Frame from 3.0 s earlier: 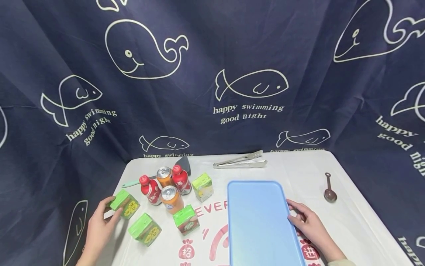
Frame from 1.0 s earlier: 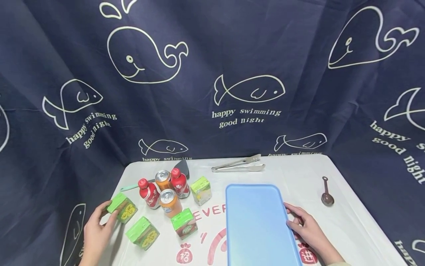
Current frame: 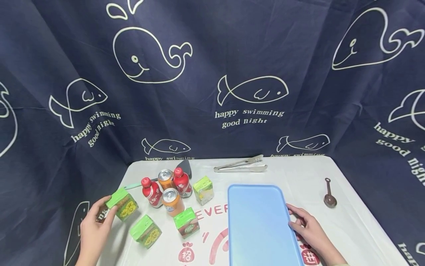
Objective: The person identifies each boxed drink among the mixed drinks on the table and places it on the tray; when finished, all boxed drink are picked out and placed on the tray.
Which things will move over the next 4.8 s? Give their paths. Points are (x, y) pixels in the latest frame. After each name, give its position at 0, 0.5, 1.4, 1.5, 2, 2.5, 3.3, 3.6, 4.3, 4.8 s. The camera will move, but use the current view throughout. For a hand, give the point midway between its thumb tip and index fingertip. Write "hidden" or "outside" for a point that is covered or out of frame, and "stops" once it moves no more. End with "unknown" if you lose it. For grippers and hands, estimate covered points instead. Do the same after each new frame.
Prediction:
green lemon tea carton: (123, 204) (126, 202) (138, 197) (140, 196) (154, 192) (169, 188) (193, 184) (203, 182) (213, 181) (222, 183)
left hand: (115, 203) (118, 200) (131, 194) (133, 193) (149, 188) (165, 184) (192, 179) (201, 178) (213, 176) (221, 178)

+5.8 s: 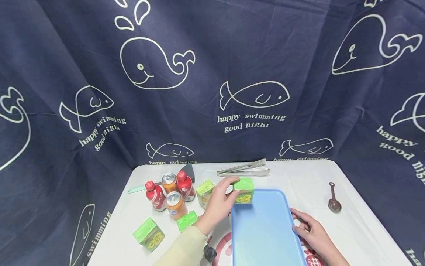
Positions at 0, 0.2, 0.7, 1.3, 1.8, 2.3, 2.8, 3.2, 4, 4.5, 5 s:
green lemon tea carton: (244, 191) (248, 193) (257, 196) (265, 198) (272, 199) stops
left hand: (244, 185) (248, 187) (259, 190) (266, 192) (273, 192) (273, 192) (270, 194) (266, 201) (251, 212) (229, 212) (209, 213)

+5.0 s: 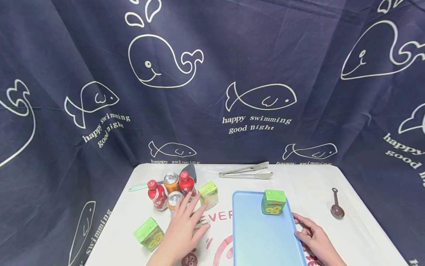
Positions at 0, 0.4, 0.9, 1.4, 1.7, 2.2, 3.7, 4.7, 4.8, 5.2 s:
green lemon tea carton: (149, 234) (149, 234) (149, 234) (149, 234) (149, 234) (149, 234) (152, 233) (153, 229) (153, 228) (155, 221)
left hand: (212, 215) (199, 214) (176, 217) (159, 223) (155, 225) (153, 230) (148, 234) (148, 230) (148, 229) (149, 221)

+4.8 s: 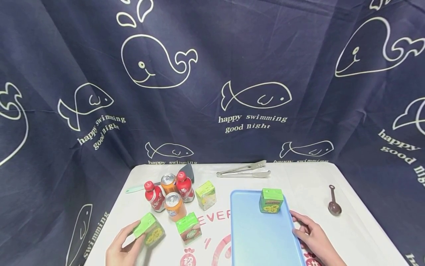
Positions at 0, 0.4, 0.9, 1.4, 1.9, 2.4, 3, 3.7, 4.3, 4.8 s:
green lemon tea carton: (149, 230) (150, 223) (153, 218) (156, 214) (161, 213) (167, 210) (179, 208) (193, 206) (206, 204) (219, 209)
left hand: (145, 230) (146, 223) (148, 217) (152, 213) (156, 211) (161, 208) (175, 205) (191, 203) (204, 201) (218, 205)

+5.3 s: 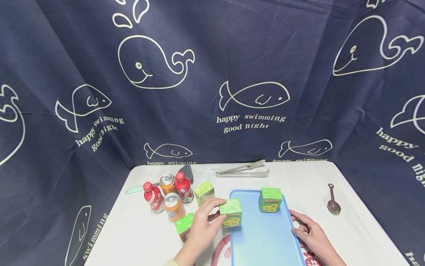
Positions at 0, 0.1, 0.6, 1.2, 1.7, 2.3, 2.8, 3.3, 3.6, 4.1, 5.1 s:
green lemon tea carton: (231, 214) (234, 214) (249, 220) (263, 224) (272, 226) stops
left hand: (231, 209) (234, 210) (250, 216) (264, 220) (272, 222) (273, 222) (272, 222) (266, 224) (258, 224) (241, 220) (203, 223)

